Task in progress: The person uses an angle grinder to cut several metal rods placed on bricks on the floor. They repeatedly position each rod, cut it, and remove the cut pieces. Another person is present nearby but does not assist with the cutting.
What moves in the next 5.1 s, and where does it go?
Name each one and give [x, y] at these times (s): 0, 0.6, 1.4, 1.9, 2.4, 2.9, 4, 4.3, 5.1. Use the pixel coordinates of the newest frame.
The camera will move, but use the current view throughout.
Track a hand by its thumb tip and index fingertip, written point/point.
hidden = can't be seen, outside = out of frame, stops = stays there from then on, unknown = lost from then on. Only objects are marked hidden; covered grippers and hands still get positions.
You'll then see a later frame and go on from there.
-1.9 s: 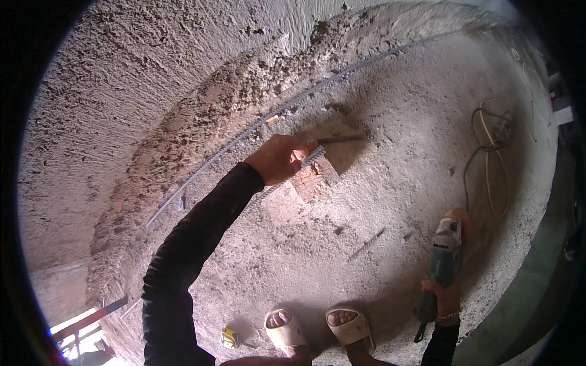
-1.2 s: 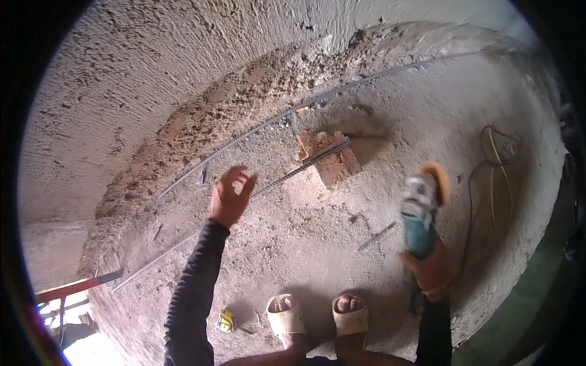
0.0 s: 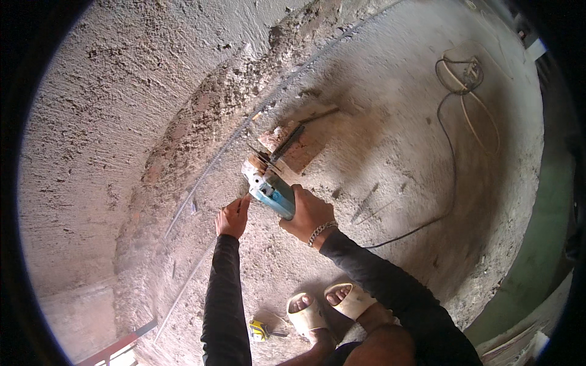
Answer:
teal angle grinder: [269, 188] [270, 191] [271, 187] [425, 185] [464, 232] [460, 227] [400, 167] [376, 140] [295, 168]
long steel rebar rod: [240, 207] [240, 209] [239, 203] [245, 194] [245, 194] [245, 194] [254, 188] [260, 190] [259, 191]
short steel rebar piece: [286, 142] [286, 142] [286, 142] [286, 142] [289, 135] [292, 110] [302, 112] stops
left hand: [248, 197]/[244, 204] [248, 200]/[244, 207] [246, 196]/[241, 201] [263, 150]/[262, 132] [281, 145]/[288, 127] [284, 118]/[283, 95] [262, 184]/[257, 194] [272, 175]/[267, 190] [264, 184]/[255, 200]
right hand: [285, 219]/[296, 192] [286, 223]/[297, 200] [285, 219]/[297, 193] [407, 231]/[430, 201] [443, 264]/[457, 245] [438, 264]/[457, 244] [392, 215]/[410, 185] [386, 182]/[401, 145] [319, 192]/[324, 161]

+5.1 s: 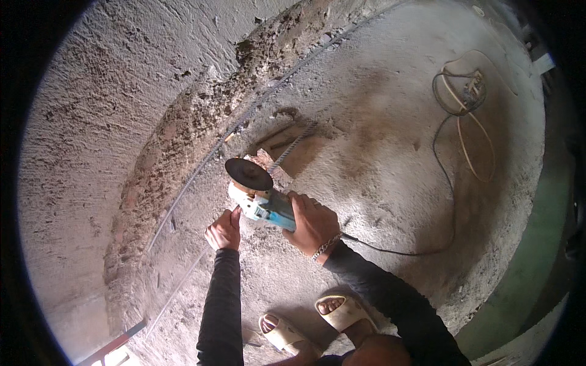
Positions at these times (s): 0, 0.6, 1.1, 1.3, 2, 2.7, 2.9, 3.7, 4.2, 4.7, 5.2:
teal angle grinder: [263, 200] [274, 184] [273, 185] [273, 185] [274, 183] [275, 181] [274, 178] [269, 175] [266, 174] [270, 178] [270, 177]
right hand: [288, 225]/[293, 194] [289, 214]/[300, 186] [288, 218]/[299, 189] [288, 217]/[300, 191] [289, 215]/[298, 185] [290, 213]/[302, 187] [289, 211]/[301, 185] [283, 210]/[297, 184] [279, 210]/[295, 185] [286, 214]/[298, 186] [287, 212]/[299, 186]

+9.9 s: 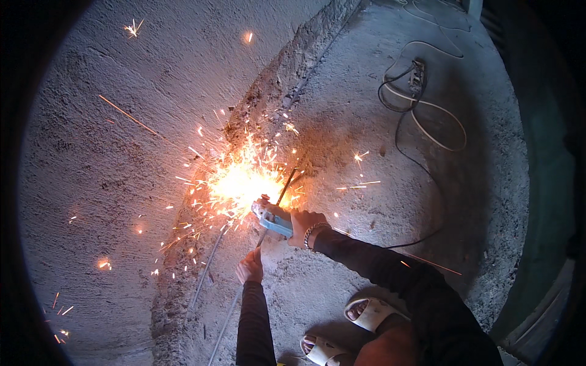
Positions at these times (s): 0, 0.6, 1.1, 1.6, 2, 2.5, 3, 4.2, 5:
teal angle grinder: [273, 217] [273, 217] [274, 218] [276, 218] [274, 218] [275, 218] [351, 206] [417, 206] [417, 208]
short steel rebar piece: hidden hidden hidden hidden hidden [274, 184] [274, 184] [277, 181] [278, 207]
left hand: [258, 248]/[256, 257] [258, 248]/[256, 258] [258, 248]/[256, 258] [258, 248]/[256, 257] [258, 248]/[256, 257] [258, 249]/[256, 258] [258, 258]/[255, 262] [279, 188]/[278, 181] [274, 214]/[276, 210]
right hand: [292, 239]/[298, 220] [291, 241]/[296, 219] [294, 241]/[300, 220] [295, 241]/[299, 219] [294, 242]/[299, 221] [295, 243]/[301, 218] [361, 242]/[368, 216] [417, 241]/[424, 222] [417, 243]/[423, 224]

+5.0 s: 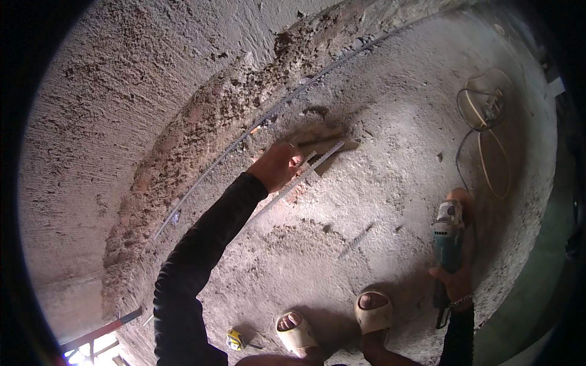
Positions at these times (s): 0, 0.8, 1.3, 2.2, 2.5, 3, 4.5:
teal angle grinder: [449, 236] [441, 232] [440, 236] [433, 239] [428, 236] [379, 225] [277, 217]
long steel rebar rod: [252, 221] [252, 221] [238, 231] [232, 236] stops
short steel rebar piece: [303, 160] [296, 170] stops
left hand: [294, 166]/[298, 162] [267, 196]/[257, 187] [246, 229]/[243, 227] [238, 236]/[236, 236] [238, 233]/[235, 233] stops
right hand: [433, 272]/[445, 254] [425, 271]/[438, 251] [422, 275]/[437, 255] [415, 280]/[432, 257] [412, 278]/[427, 258] [371, 270]/[390, 239] [290, 251]/[304, 221]

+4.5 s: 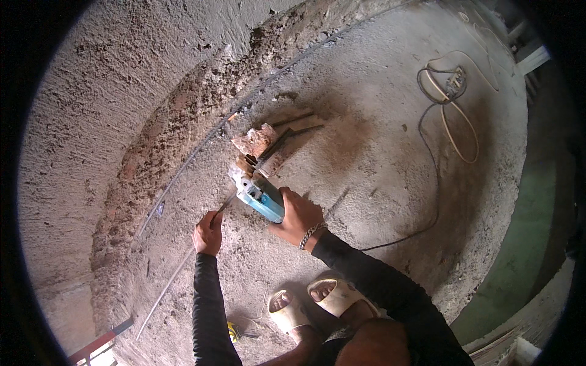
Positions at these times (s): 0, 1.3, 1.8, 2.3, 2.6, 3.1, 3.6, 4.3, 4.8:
teal angle grinder: [257, 192] [376, 190] [382, 188] [339, 174] [371, 188] [356, 140] [272, 162] [279, 158] [277, 159]
long steel rebar rod: [216, 217] [211, 214] [238, 208] [232, 192] stops
left hand: [220, 214]/[217, 215] [218, 211]/[215, 213] [247, 202]/[244, 203] [242, 187]/[238, 190] [240, 187]/[237, 189] [242, 184]/[237, 191] [239, 186]/[232, 190] stops
right hand: [273, 224]/[283, 194] [359, 233]/[377, 205] [371, 233]/[387, 206] [344, 211]/[355, 181] [365, 225]/[378, 201] [369, 186]/[381, 151] [291, 195]/[301, 168] stops

